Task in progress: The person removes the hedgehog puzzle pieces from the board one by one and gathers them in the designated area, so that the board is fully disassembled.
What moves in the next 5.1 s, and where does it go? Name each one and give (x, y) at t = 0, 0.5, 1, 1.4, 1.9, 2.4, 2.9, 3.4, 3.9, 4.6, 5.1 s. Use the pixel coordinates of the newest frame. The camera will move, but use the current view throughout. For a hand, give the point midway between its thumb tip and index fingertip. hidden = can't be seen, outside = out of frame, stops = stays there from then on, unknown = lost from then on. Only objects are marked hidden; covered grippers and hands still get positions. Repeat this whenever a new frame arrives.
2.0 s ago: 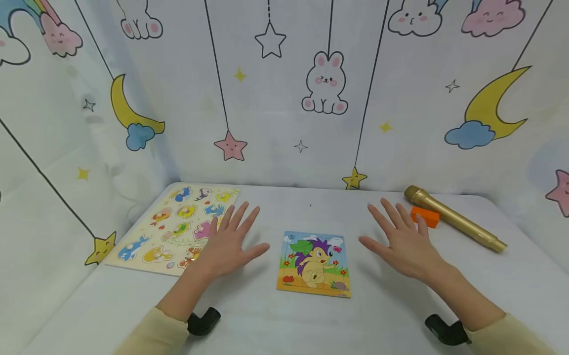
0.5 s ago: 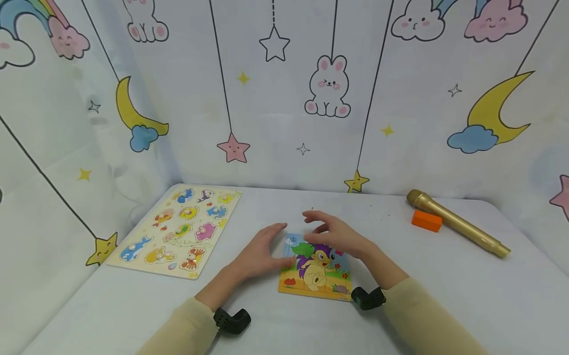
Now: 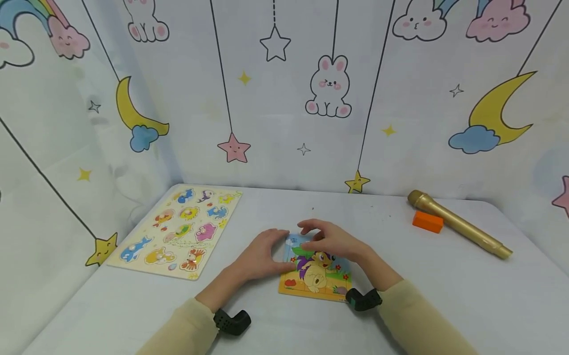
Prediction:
jigsaw piece with blue sky and green leaf: (298, 246) (298, 246) (298, 246) (298, 246) (298, 246) (298, 246) (299, 244) (302, 240) (325, 233) (364, 241) (362, 241)
right hand: (301, 238) (298, 243) (298, 245) (297, 250) (297, 247) (297, 247) (299, 243) (304, 234) (326, 224) (361, 232) (359, 238)

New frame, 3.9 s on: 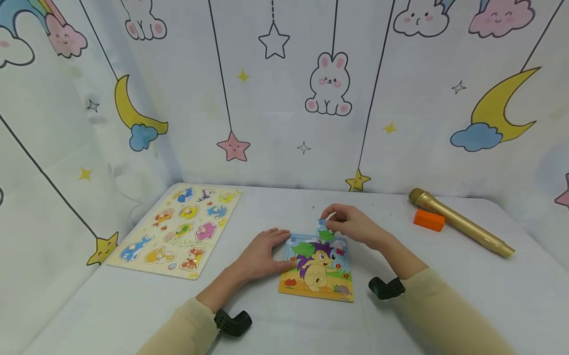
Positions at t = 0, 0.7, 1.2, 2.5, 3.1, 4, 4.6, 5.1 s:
jigsaw piece with blue sky and green leaf: (325, 232) (364, 240) stops
right hand: (327, 223) (361, 230) (359, 236) (358, 227) (329, 232) (316, 249) (315, 251) (316, 245)

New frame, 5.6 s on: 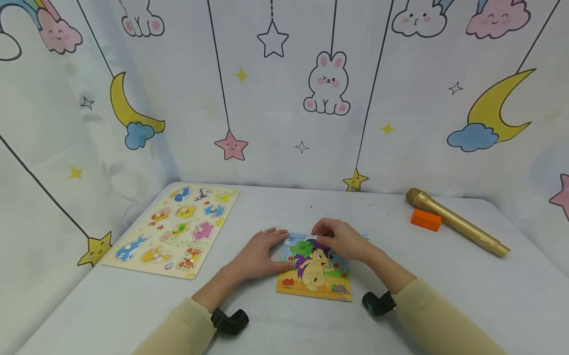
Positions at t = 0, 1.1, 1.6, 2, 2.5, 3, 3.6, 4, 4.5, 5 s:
jigsaw piece with purple spikes and leaf edge: (319, 244) (361, 235) (383, 241) (386, 244) (384, 244) (388, 244) stops
right hand: (317, 238) (364, 227) (387, 235) (386, 239) (385, 242) (384, 235) (353, 233) (334, 244) (332, 253) (331, 253)

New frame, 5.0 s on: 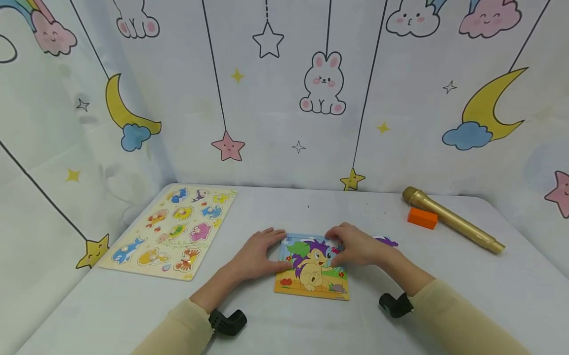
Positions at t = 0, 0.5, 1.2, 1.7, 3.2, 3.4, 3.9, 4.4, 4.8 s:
jigsaw piece with cloud and pink butterfly: (332, 248) (332, 247) (333, 244) (334, 245) (333, 242) (337, 237) (363, 233) (396, 240) (410, 243)
right hand: (329, 253) (329, 252) (329, 250) (329, 251) (332, 237) (339, 231) (366, 227) (396, 233) (408, 238)

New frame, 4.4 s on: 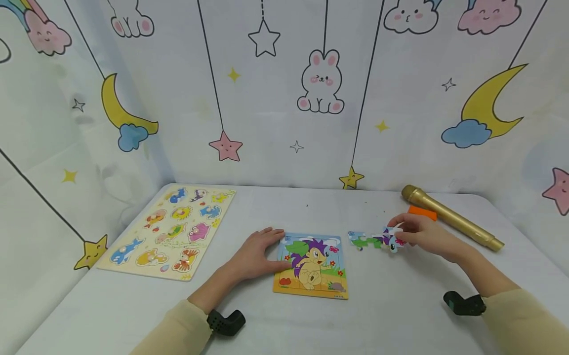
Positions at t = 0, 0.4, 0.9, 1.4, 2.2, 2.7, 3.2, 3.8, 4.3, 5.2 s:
jigsaw piece with cloud and pink butterfly: (395, 239) (408, 242) stops
right hand: (394, 232) (407, 236) (410, 238) (408, 240) (404, 232) (363, 228) (324, 233) (302, 250) (297, 258) (296, 262)

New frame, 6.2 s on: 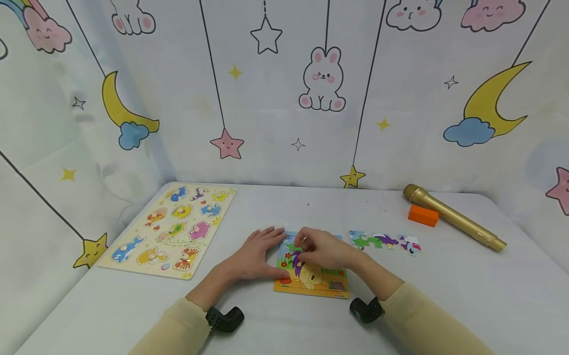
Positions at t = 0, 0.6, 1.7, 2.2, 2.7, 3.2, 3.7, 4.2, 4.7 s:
jigsaw piece with red flowers and purple spikes: (292, 258) (294, 256) (344, 254) (361, 256) (362, 258) stops
right hand: (299, 253) (301, 250) (351, 249) (368, 253) stops

